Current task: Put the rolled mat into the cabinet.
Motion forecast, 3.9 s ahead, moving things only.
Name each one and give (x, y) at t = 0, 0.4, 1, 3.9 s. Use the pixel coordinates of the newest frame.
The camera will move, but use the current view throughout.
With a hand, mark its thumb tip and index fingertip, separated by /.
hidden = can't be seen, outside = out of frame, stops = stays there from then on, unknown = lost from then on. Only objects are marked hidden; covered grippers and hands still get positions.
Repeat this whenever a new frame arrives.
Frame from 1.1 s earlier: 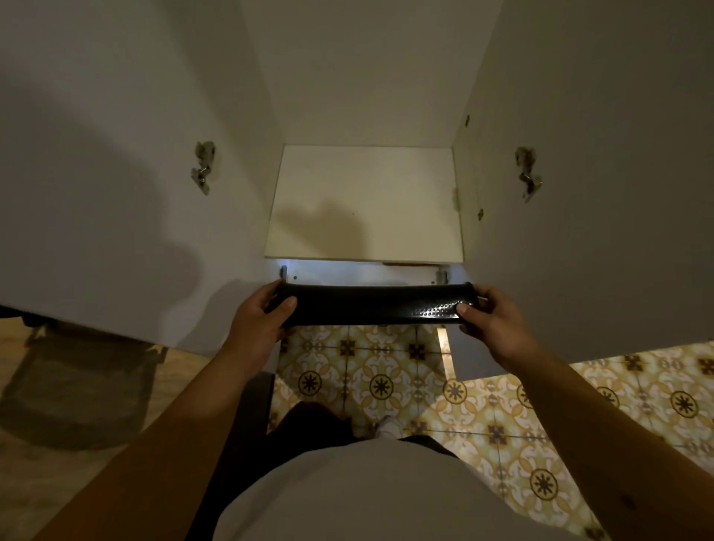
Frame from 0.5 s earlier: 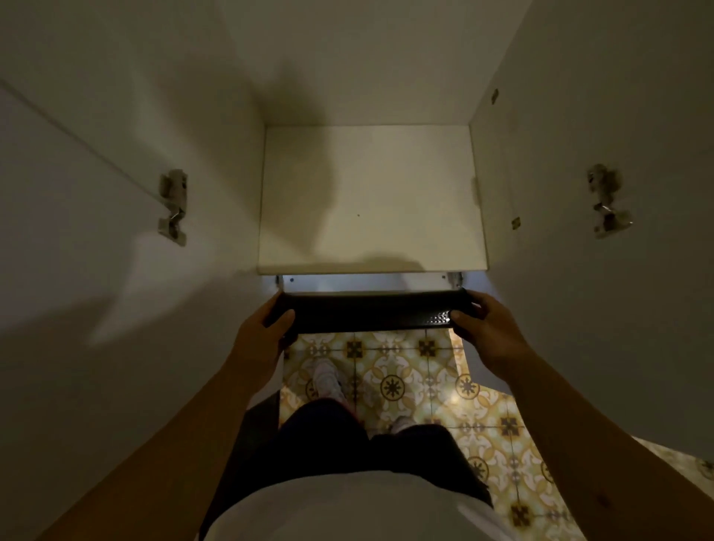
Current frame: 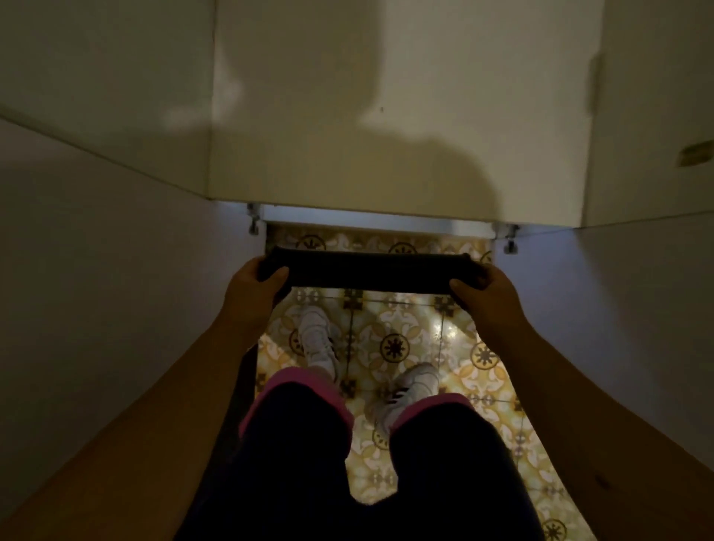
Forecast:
black rolled mat: (374, 271) (363, 237) (352, 202) (296, 165)
left hand: (283, 270)/(281, 258) (307, 240)/(306, 227) (304, 210)/(289, 186) (298, 212)/(277, 204)
right hand: (451, 281)/(464, 265) (410, 243)/(417, 232) (397, 207)/(411, 190) (293, 206)/(303, 181)

